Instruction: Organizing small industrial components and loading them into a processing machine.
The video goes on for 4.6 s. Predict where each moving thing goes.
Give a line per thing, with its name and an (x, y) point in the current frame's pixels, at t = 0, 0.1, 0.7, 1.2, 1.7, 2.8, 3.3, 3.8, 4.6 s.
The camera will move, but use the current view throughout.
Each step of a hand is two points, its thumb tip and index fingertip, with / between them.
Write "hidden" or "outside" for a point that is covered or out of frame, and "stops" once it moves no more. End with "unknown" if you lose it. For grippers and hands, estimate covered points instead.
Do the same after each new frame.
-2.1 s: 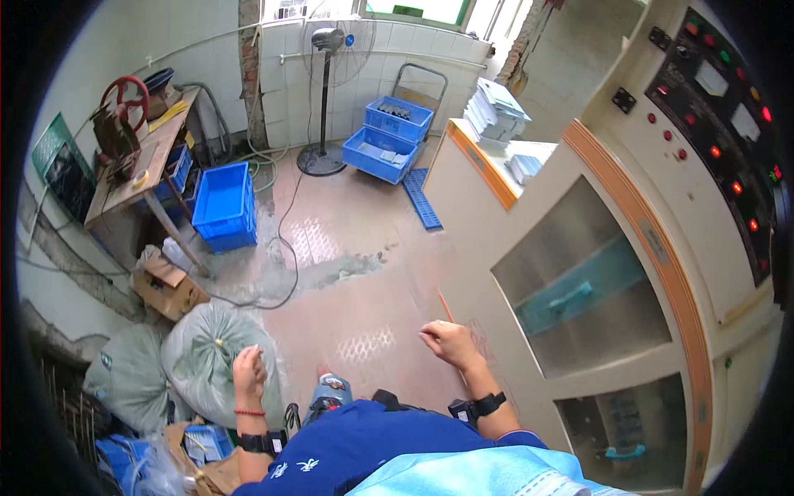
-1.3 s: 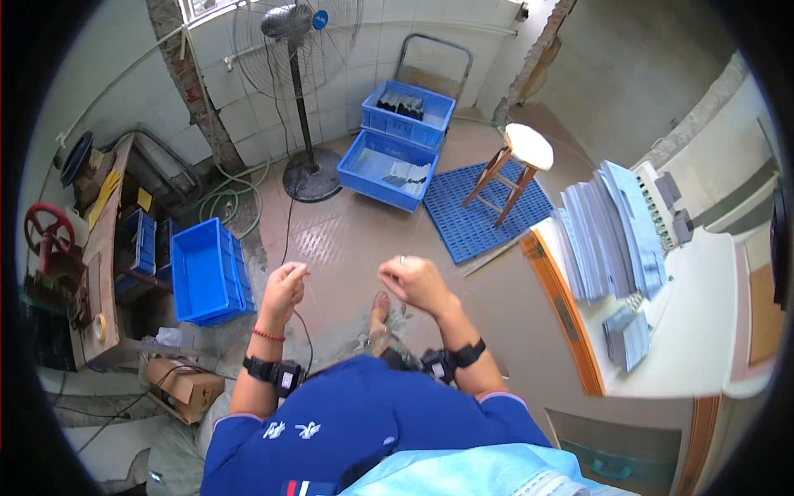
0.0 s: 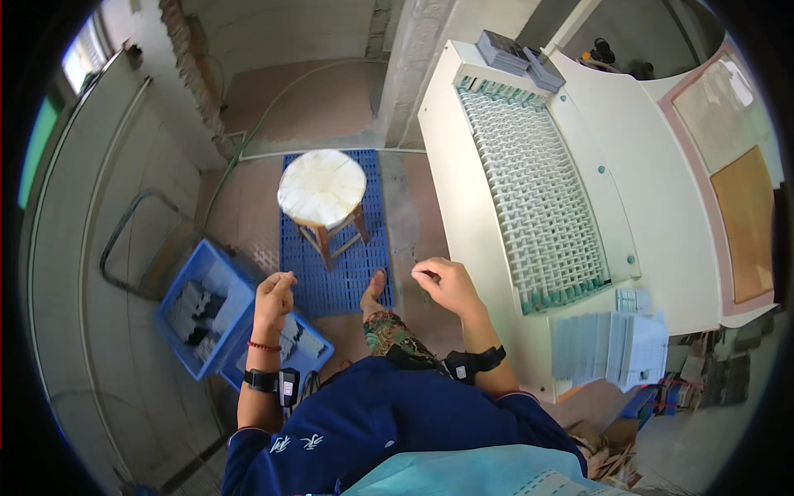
light blue circuit panel: (645, 350) (645, 350) (645, 350) (645, 350) (645, 350) (645, 350) (645, 350) (645, 366) (589, 165)
left hand: (288, 279)/(292, 288) (304, 247)/(307, 258) (416, 120)/(412, 127) (475, 102)/(473, 100) (468, 77)/(460, 71) (460, 72)/(449, 65) (466, 76)/(450, 71) (471, 84)/(458, 74) (474, 86)/(476, 92)
right hand: (419, 278)/(419, 276) (433, 258)/(434, 256) (507, 234)/(509, 233) (475, 300)/(474, 301) (289, 259)/(290, 259) (308, 267)/(305, 270) (507, 453)/(494, 452) (631, 365)/(635, 414) (561, 179)/(602, 202)

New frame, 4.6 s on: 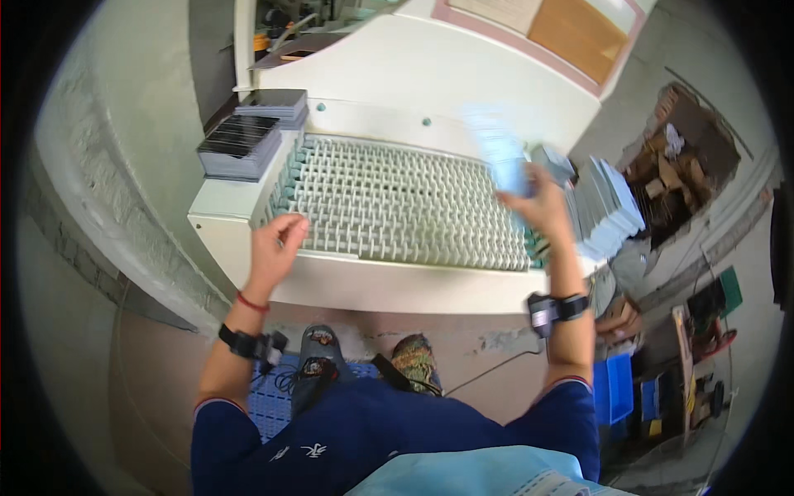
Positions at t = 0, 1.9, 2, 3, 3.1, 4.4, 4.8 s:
light blue circuit panel: (501, 159) (354, 255) (349, 263) (346, 251) (347, 250) (459, 236) (496, 237)
left hand: (306, 226)/(307, 225) (336, 291)/(340, 281) (340, 293)/(348, 290) (336, 288)/(338, 290) (335, 287)/(337, 291) (335, 284)/(334, 248) (325, 271)/(331, 245)
right hand: (506, 199)/(533, 172) (379, 300)/(405, 260) (365, 306)/(391, 266) (390, 299)/(390, 305) (391, 299)/(391, 305) (501, 276)/(495, 282) (526, 275)/(531, 275)

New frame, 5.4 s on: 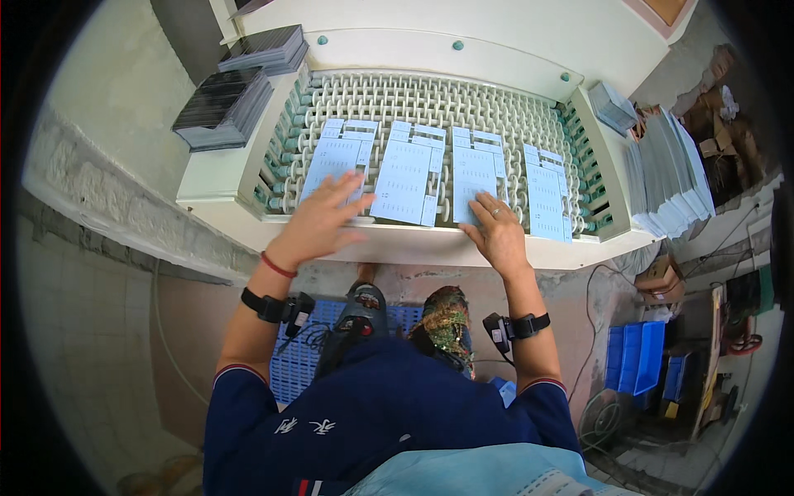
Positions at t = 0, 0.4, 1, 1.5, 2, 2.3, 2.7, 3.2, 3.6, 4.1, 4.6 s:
light blue circuit panel: (409, 174) (410, 162) (396, 92) stops
light blue circuit panel: (478, 175) (413, 119) stops
light blue circuit panel: hidden hidden hidden hidden hidden hidden hidden (303, 227) (306, 218) (305, 186) (320, 119)
light blue circuit panel: hidden hidden hidden hidden hidden hidden hidden hidden hidden (387, 198) (397, 183)
light blue circuit panel marked X: hidden hidden (688, 159) (698, 143) (472, 177) (363, 218) (372, 231) (376, 233) (393, 217) (435, 200) (490, 191)
left hand: (364, 238)/(374, 200) (407, 255)/(415, 212) (381, 269)/(380, 226) (362, 279)/(359, 241) (396, 273)/(413, 244) (366, 256)/(388, 245) (346, 253)/(361, 248) (352, 253)/(357, 246) (341, 231)/(343, 224) (344, 223)/(320, 194) (401, 251)/(404, 223)
right hand: (468, 230)/(476, 205) (598, 197)/(625, 180) (686, 171)/(702, 185) (692, 172)/(724, 172) (475, 254)/(512, 201) (378, 282)/(416, 229) (408, 267)/(408, 267) (409, 262)/(412, 261) (431, 241)/(429, 243) (471, 218)/(468, 220) (523, 209)/(524, 213)

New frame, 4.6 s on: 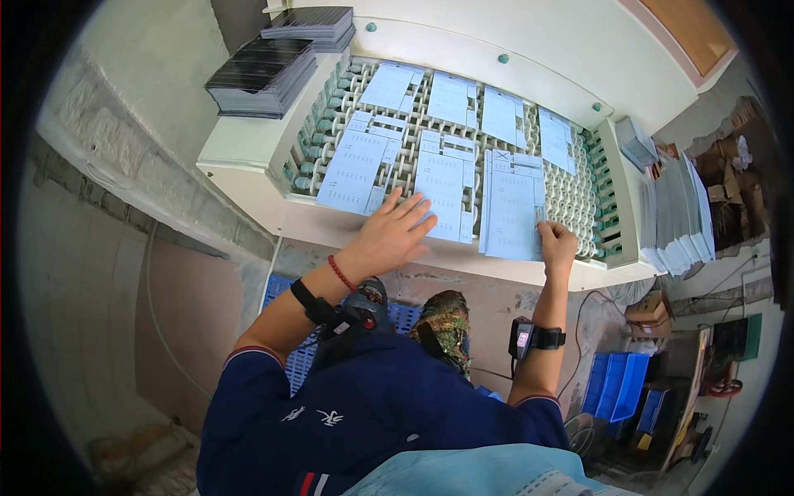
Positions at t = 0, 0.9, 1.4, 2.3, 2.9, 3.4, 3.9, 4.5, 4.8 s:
light blue circuit panel: (444, 184) (470, 91) stops
light blue circuit panel: (488, 205) (526, 110) stops
light blue circuit panel: hidden hidden hidden hidden hidden (358, 200) (363, 189) (387, 154) (387, 154)
light blue circuit panel marked X: (515, 205) (553, 217) (456, 220) (437, 218) (421, 219) (434, 221) (431, 206) (459, 177) (459, 177)
left hand: (427, 250)/(435, 223) (432, 259)/(441, 237) (399, 271)/(414, 260) (387, 271)/(397, 265) (381, 272)/(389, 266) (311, 247)/(322, 243) (318, 227)/(329, 224) (289, 215)/(306, 218) (277, 229)/(292, 230)
right hand: (544, 227)/(544, 231) (563, 253)/(558, 248) (470, 256)/(461, 256) (443, 279)/(438, 282) (440, 280)/(436, 280) (455, 280)/(449, 282) (458, 262)/(451, 263) (522, 254)/(530, 246) (700, 218)/(729, 233)

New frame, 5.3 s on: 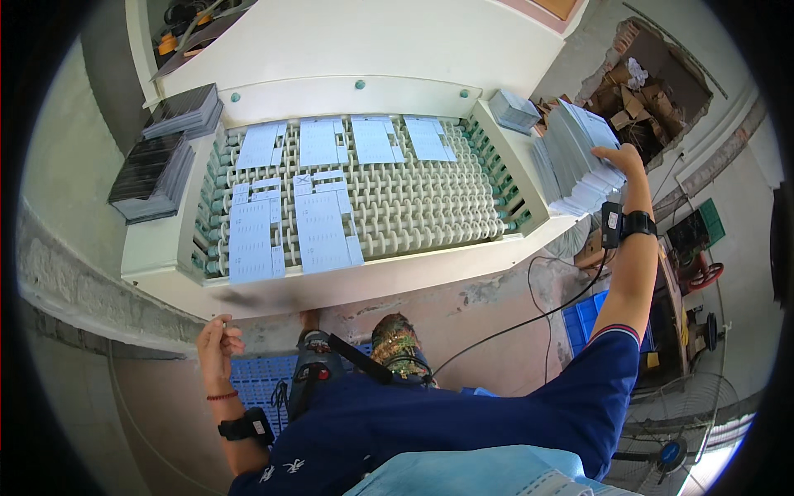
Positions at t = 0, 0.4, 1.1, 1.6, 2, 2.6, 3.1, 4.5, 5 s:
light blue circuit panel: hidden hidden (379, 199) (376, 189) (384, 179) (357, 157) stops
light blue circuit panel: (593, 129) (569, 110) (410, 178) (402, 142) stops
bunch of light blue circuit panels: hidden hidden hidden hidden hidden (586, 137) (594, 121) (299, 267) (308, 271)
left hand: (217, 323)/(229, 321) (247, 329)/(256, 325) (279, 340)/(286, 334) (287, 337)/(293, 332) (286, 340)/(291, 336) (285, 335)/(291, 332) (274, 341)/(281, 337) (291, 298)/(291, 277) (296, 305)/(290, 287)
right hand: (596, 156)/(619, 157) (570, 162)/(589, 145) (409, 216)/(441, 199) (395, 221)/(415, 195) (377, 220)/(401, 196) (592, 155)/(619, 160) (595, 154)/(623, 139) (333, 292)/(330, 282) (337, 297)/(340, 275)

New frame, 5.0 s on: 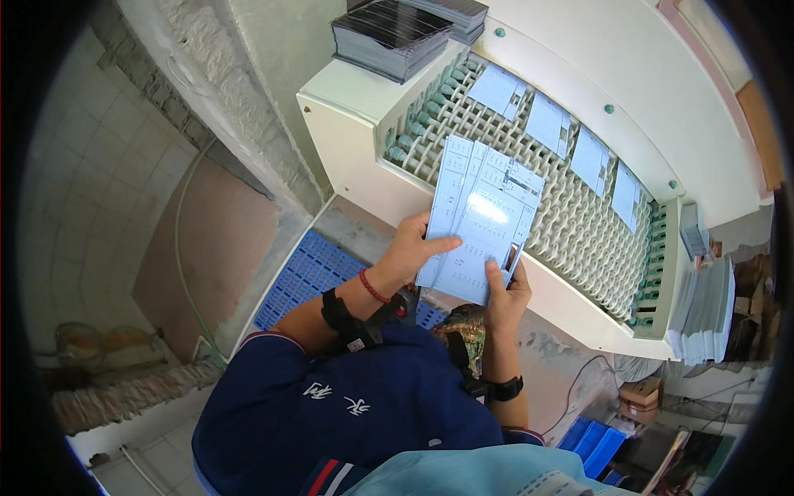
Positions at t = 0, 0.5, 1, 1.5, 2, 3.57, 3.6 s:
light blue circuit panel: (447, 198) (442, 200) (441, 189) (462, 149) (475, 148) (483, 126) (483, 126)
light blue circuit panel: hidden hidden hidden hidden (509, 185) (542, 159) (543, 161)
bunch of light blue circuit panels: (489, 226) (491, 228) (492, 223) (518, 191) (560, 208) (641, 271) (641, 273)
left hand: (459, 245)/(463, 225) (455, 242)/(458, 223) (442, 205)/(452, 206) (478, 166)/(473, 164) (473, 186)/(471, 150) (552, 231)/(563, 197) (556, 238)/(569, 205)
right hand: (494, 266)/(506, 249) (496, 265)/(510, 255) (501, 256)/(510, 250) (524, 218)/(531, 214) (568, 230)/(572, 227) (646, 297)/(643, 291) (646, 299)/(643, 293)

